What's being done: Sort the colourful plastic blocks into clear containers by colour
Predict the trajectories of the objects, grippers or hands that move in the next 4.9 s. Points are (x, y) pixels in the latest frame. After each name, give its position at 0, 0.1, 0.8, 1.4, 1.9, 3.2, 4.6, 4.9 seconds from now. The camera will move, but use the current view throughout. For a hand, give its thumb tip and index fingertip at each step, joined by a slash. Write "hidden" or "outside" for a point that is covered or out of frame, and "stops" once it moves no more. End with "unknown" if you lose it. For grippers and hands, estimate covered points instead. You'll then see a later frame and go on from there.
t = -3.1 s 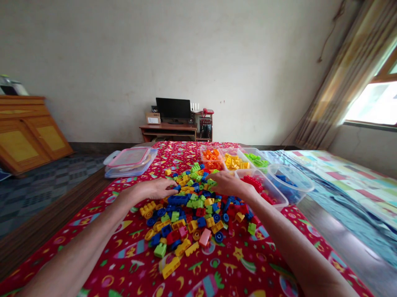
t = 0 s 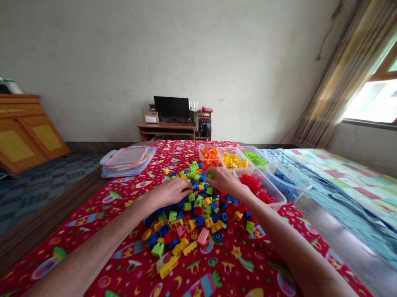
long green block: (211, 176) (211, 175) (206, 181) (206, 183) (206, 183) (203, 179) hidden hidden
left hand: (192, 191)/(191, 194) (192, 191)/(190, 195) (193, 199)/(196, 200) (191, 198)/(194, 196) (189, 186)/(191, 188) (195, 181)/(197, 183) (187, 183)/(193, 180) (188, 183)/(192, 181)
right hand: (206, 179)/(206, 175) (207, 181)/(207, 176) (205, 188)/(200, 183) (204, 189)/(198, 185) (203, 188)/(198, 184) (204, 184)/(195, 180) (248, 147)/(246, 146) (216, 151)/(212, 152)

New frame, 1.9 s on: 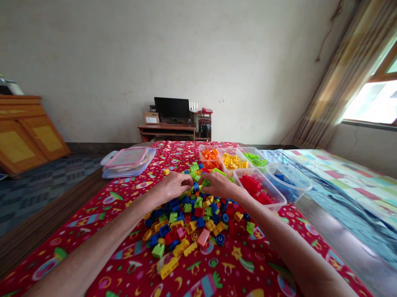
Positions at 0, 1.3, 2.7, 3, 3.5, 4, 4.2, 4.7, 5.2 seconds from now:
bunch of green blocks: hidden hidden (194, 168) (194, 168) (197, 173) (201, 179) (202, 181) (208, 184) (213, 183)
left hand: (190, 187)/(192, 188) (196, 182)/(198, 183) (187, 183)/(193, 181) (188, 183)/(193, 181) (176, 176)/(183, 177) (186, 177)/(190, 176) (191, 183)/(193, 186) (183, 191)/(197, 179) (199, 181)/(202, 181)
right hand: (204, 189)/(198, 185) (205, 185)/(195, 180) (248, 147)/(246, 147) (216, 152)/(212, 153) unknown

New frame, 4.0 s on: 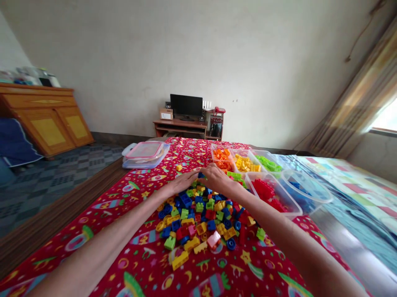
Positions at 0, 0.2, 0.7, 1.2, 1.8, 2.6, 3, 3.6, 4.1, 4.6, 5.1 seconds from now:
bunch of green blocks: (213, 177) (214, 180) (220, 183) (224, 183) (225, 180) (226, 176) hidden hidden hidden hidden (222, 180)
left hand: (199, 175)/(202, 174) (203, 181)/(204, 184) (195, 187)/(209, 178) (210, 179)/(214, 180) (217, 170)/(213, 156) (216, 176)/(220, 173) (217, 188)/(220, 185) (220, 185)/(220, 184) (219, 179)/(217, 181) (219, 175)/(216, 177) (227, 176)/(223, 170)
right hand: (201, 180)/(199, 175) (214, 186)/(207, 174) (216, 192)/(213, 177) (229, 186)/(216, 177) (225, 176)/(218, 169) (228, 176)/(224, 176) (242, 171)/(240, 169) (265, 148)/(262, 147) (224, 182)/(219, 182) (222, 188)/(220, 184) (221, 183)/(225, 188)

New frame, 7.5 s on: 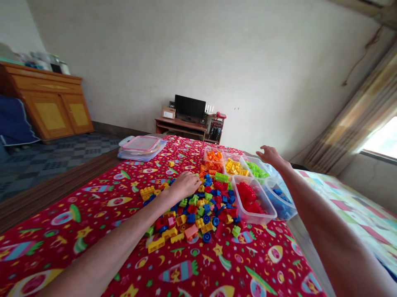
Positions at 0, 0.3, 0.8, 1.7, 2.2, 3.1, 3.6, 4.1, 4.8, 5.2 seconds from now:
small red block: hidden hidden hidden hidden hidden hidden hidden hidden (212, 176) (233, 170)
left hand: (200, 182)/(197, 186) (199, 181)/(195, 188) (194, 181)/(198, 183) (213, 182)/(214, 177) (218, 196)/(221, 193) (218, 202)/(220, 203) (216, 200)/(218, 201) (205, 186)/(211, 185) (214, 178)/(208, 162) (206, 175)/(209, 172)

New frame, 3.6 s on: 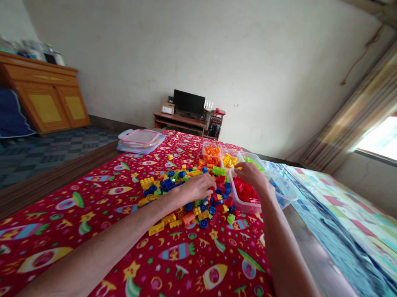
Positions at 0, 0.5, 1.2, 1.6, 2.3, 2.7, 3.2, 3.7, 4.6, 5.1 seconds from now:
small red block: hidden hidden (209, 168) (230, 164) hidden hidden hidden hidden hidden hidden
small yellow block: (239, 168) hidden hidden hidden (225, 170) (225, 170) hidden hidden hidden hidden
handful of green blocks: hidden hidden hidden hidden hidden hidden (196, 197) (203, 187) (214, 171) (211, 173)
left hand: (212, 191)/(214, 192) (202, 178)/(208, 178) (210, 170)/(206, 156) (204, 168)/(207, 165) (200, 180)/(204, 178) (200, 176)/(205, 171) (196, 170)/(199, 171) (201, 175)/(203, 173) (204, 170)/(205, 171) (194, 189)/(199, 186)
right hand: (236, 169)/(233, 169) (222, 181)/(214, 183) (207, 176)/(204, 170) (230, 167)/(228, 165) (224, 170)/(222, 170) (225, 171)/(222, 171) (198, 203)/(193, 194) (212, 180)/(203, 174) (210, 176)/(208, 167) (209, 179)/(204, 170)

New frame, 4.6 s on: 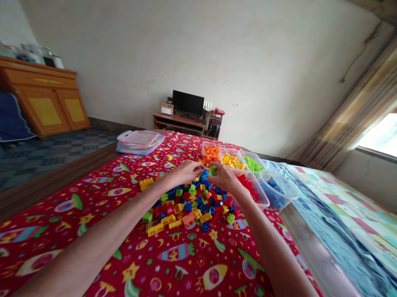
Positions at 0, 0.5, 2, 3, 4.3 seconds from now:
handful of green blocks: (213, 171) (211, 173) (212, 170) (210, 171) (249, 160)
left hand: (203, 170)/(205, 171) (194, 189)/(199, 186) (204, 192)/(205, 186) (208, 172)/(204, 172) (197, 180)/(206, 172)
right hand: (210, 176)/(207, 167) (208, 179)/(204, 170) (209, 176)/(207, 166) (205, 177)/(204, 168) (252, 159)/(250, 158)

